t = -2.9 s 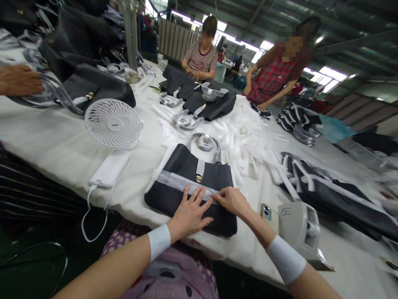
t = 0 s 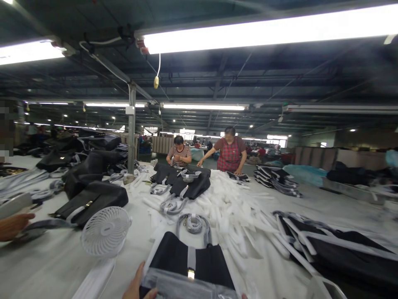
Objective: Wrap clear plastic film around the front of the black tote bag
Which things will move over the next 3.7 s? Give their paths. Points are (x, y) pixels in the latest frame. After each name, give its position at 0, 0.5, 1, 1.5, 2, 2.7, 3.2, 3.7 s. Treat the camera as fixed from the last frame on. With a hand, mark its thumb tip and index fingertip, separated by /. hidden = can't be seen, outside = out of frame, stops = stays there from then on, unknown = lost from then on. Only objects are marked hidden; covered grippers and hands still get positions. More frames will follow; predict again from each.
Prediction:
black tote bag with clear film band: (190, 272) (187, 298) outside outside outside outside outside outside
left hand: (151, 285)/(142, 261) (149, 291)/(138, 272) (146, 292)/(135, 274) (146, 292)/(134, 275) (146, 293)/(134, 276) stops

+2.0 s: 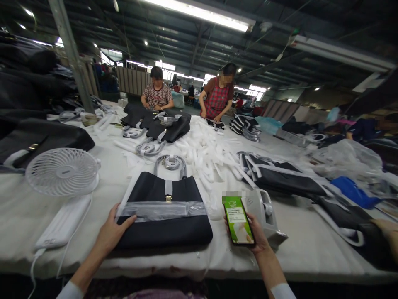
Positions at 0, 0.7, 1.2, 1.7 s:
smartphone: (238, 220) (242, 223) (243, 218) (236, 212)
right hand: (244, 210)/(229, 215) (247, 213)/(232, 216) (248, 209)/(235, 211) (238, 203)/(233, 203)

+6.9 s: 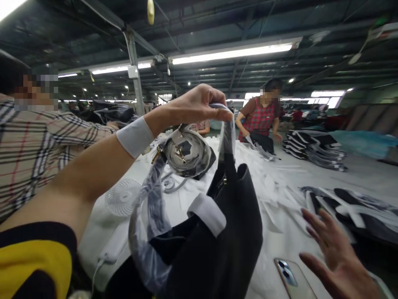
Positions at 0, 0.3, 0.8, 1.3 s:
black tote bag with wrapped handles: (211, 245) outside (198, 292) (198, 261)
left hand: (225, 107)/(217, 110) (215, 182)/(209, 174) (224, 172)/(225, 158) (159, 235)/(162, 239)

